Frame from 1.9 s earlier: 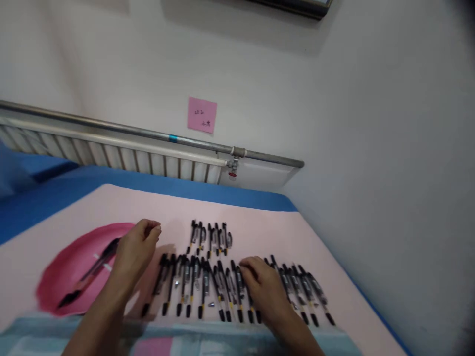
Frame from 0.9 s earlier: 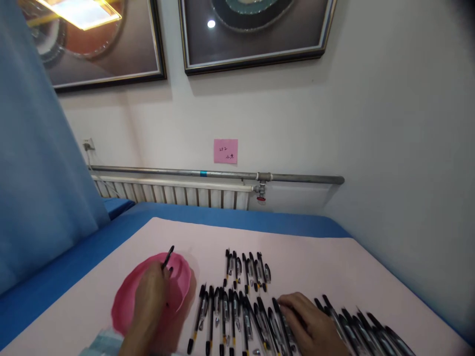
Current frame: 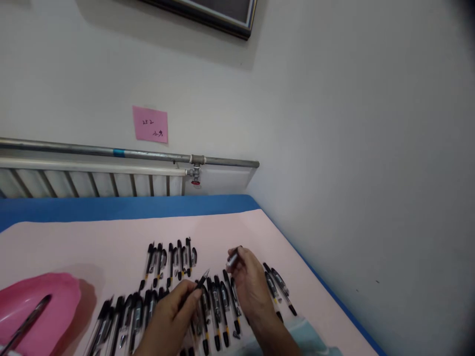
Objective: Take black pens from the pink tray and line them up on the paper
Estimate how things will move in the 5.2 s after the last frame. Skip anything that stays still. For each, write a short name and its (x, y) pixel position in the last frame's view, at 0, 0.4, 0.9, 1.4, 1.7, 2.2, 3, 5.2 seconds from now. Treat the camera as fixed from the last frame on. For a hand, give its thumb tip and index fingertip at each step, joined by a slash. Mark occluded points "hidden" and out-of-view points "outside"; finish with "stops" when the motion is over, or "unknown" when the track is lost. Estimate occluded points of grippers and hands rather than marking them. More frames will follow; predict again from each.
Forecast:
black gel pen: (197, 288) (196, 287) (197, 290) (200, 288) (198, 290) (199, 289) (197, 287) (190, 302)
clear and black pen cap: (234, 258) (227, 264) (219, 273) hidden hidden hidden hidden hidden
left hand: (203, 287)/(200, 304) (203, 288)/(201, 298) (205, 288)/(198, 308) (203, 285)/(202, 300) (204, 287)/(199, 302) (204, 286)/(202, 301) (203, 285)/(200, 301) (196, 280)/(198, 289)

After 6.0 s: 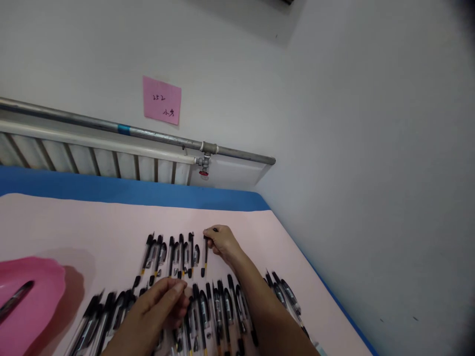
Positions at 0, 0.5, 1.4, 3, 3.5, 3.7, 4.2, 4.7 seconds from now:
black gel pen: (205, 255) (194, 257) stops
black gel pen: (13, 303) (13, 303) (13, 303) hidden (169, 294) (182, 295) (189, 301) (191, 299)
clear and black pen cap: (215, 230) (216, 231) hidden (199, 257) stops
clear and black pen cap: (24, 290) (24, 290) (24, 290) hidden (179, 277) (196, 281) (208, 276) hidden
left hand: (185, 278)/(187, 285) (187, 281)/(188, 291) (176, 284)/(179, 288) unknown
right hand: (205, 232)/(205, 234) (209, 233)/(205, 234) (215, 260)/(210, 261) (211, 263)/(202, 256) (204, 267)/(197, 267) (186, 291)/(185, 302) (213, 264)/(211, 276) (194, 283)/(199, 290)

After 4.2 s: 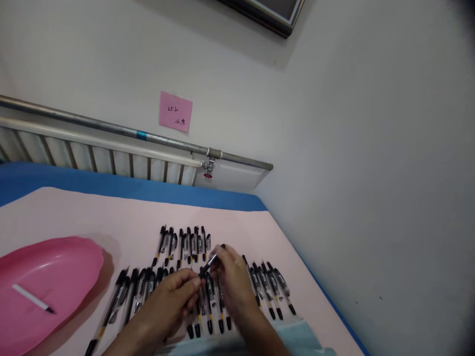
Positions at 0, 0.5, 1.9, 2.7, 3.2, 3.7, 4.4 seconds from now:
black gel pen: (197, 279) (199, 277) (200, 276) (197, 273) (188, 274) (198, 279) (184, 282)
clear and black pen cap: (215, 258) hidden (221, 258) (227, 262) (230, 264) hidden hidden
left hand: (204, 272)/(196, 287) (205, 275)/(200, 289) (202, 267)/(201, 286) (201, 266)/(202, 287) (195, 263)/(196, 280) (201, 271)/(201, 290) (195, 270)/(191, 290)
right hand: (221, 245)/(218, 254) (207, 256)/(210, 263) (206, 255)/(208, 258) (208, 253)/(205, 257) (222, 245)/(221, 249) (207, 257)/(209, 260) (197, 257)/(198, 262)

